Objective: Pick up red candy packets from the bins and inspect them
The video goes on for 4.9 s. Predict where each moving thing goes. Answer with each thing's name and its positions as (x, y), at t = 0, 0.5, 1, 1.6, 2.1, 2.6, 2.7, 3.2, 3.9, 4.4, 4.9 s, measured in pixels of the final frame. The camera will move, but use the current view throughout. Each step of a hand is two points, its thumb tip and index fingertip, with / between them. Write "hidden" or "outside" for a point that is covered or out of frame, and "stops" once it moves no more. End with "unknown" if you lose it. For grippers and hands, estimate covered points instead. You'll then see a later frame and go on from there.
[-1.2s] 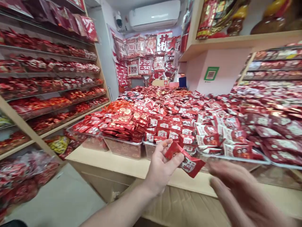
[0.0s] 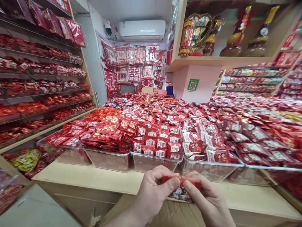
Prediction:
red candy packets with white labels: (181, 189) (179, 188) (178, 183) (179, 187) (180, 185) (181, 187) (181, 187) (158, 109) hidden hidden hidden
left hand: (181, 180)/(181, 182) (181, 183)/(179, 182) (177, 175)/(177, 176) (183, 185)/(182, 172) (180, 186)/(184, 183) (183, 188)/(181, 184) (183, 187)/(181, 184) (165, 110)/(160, 108) (180, 120)/(177, 120) (177, 124)/(174, 124) (176, 125)/(174, 125)
right hand: (186, 182)/(184, 186) (187, 183)/(182, 180) (187, 180)/(188, 188) (186, 182)/(186, 191) (174, 120)/(173, 122) (173, 125)/(176, 127) (174, 125)/(176, 127) (178, 127)/(174, 128) (182, 128)/(179, 127) (182, 126)/(180, 127) (179, 127)/(178, 129)

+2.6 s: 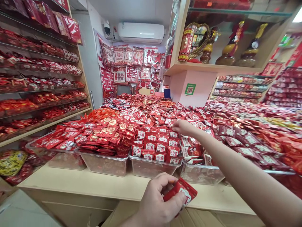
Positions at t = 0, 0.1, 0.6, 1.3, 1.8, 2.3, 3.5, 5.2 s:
red candy packets with white labels: (182, 193) (182, 193) (161, 115) hidden hidden hidden hidden hidden
left hand: (184, 194)/(182, 190) (185, 193)/(182, 190) (168, 116)/(163, 114) (179, 124)/(176, 124) (176, 128)/(173, 128) (175, 129)/(173, 129) (172, 130)/(173, 128) outside
right hand: (172, 129)/(175, 130) (173, 129)/(175, 131) (177, 131)/(173, 132) (181, 132)/(178, 131) (181, 131)/(179, 131) (178, 131)/(177, 133) (178, 131)/(176, 130) outside

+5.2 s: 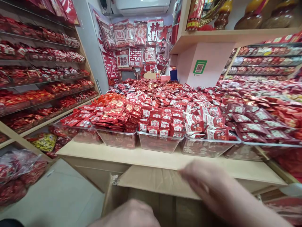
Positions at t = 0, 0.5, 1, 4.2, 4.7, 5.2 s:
red candy packet with white label: hidden hidden (159, 198) (173, 153) (177, 155) (156, 94)
right hand: (185, 179)/(177, 183) (164, 125)/(166, 131) (166, 200)/(158, 183) (177, 156)/(174, 154) (183, 157)/(179, 156) (160, 88)/(159, 90)

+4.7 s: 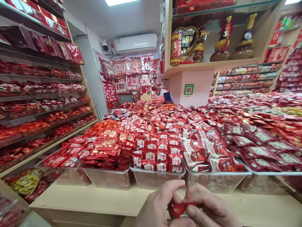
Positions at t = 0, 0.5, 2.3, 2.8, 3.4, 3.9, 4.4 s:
red candy packet with white label: (182, 209) (152, 122) hidden hidden hidden hidden hidden
red candy packet with white label: hidden hidden hidden hidden (176, 225) (183, 196) (186, 193)
left hand: outside/(186, 186) (144, 133)/(143, 138) (135, 174)/(140, 174) unknown
right hand: (191, 212)/(186, 213) (155, 116)/(154, 117) (159, 172)/(158, 169) unknown

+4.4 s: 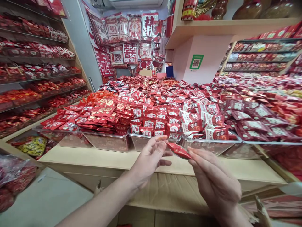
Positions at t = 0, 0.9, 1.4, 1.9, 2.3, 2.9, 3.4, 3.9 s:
red candy packet with white label: (178, 150) (172, 158) (171, 158) (195, 133) (157, 95) (150, 99) hidden hidden
left hand: (167, 142)/(171, 141) (175, 162)/(165, 138) (176, 164)/(169, 144) (151, 112)/(158, 109) (147, 108)/(150, 108) (148, 106)/(148, 101) (148, 105)/(148, 106) (150, 106)/(150, 107)
right hand: (191, 164)/(188, 156) (180, 167)/(176, 163) unknown

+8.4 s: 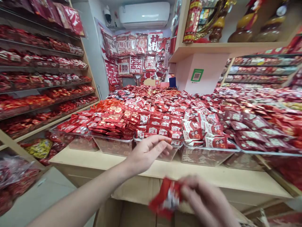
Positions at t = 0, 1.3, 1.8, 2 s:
red candy packet with white label: hidden (186, 156) (174, 155) (176, 158)
left hand: (166, 142)/(171, 142) (167, 148)/(171, 141) (172, 155)/(165, 135) (174, 161)/(171, 140)

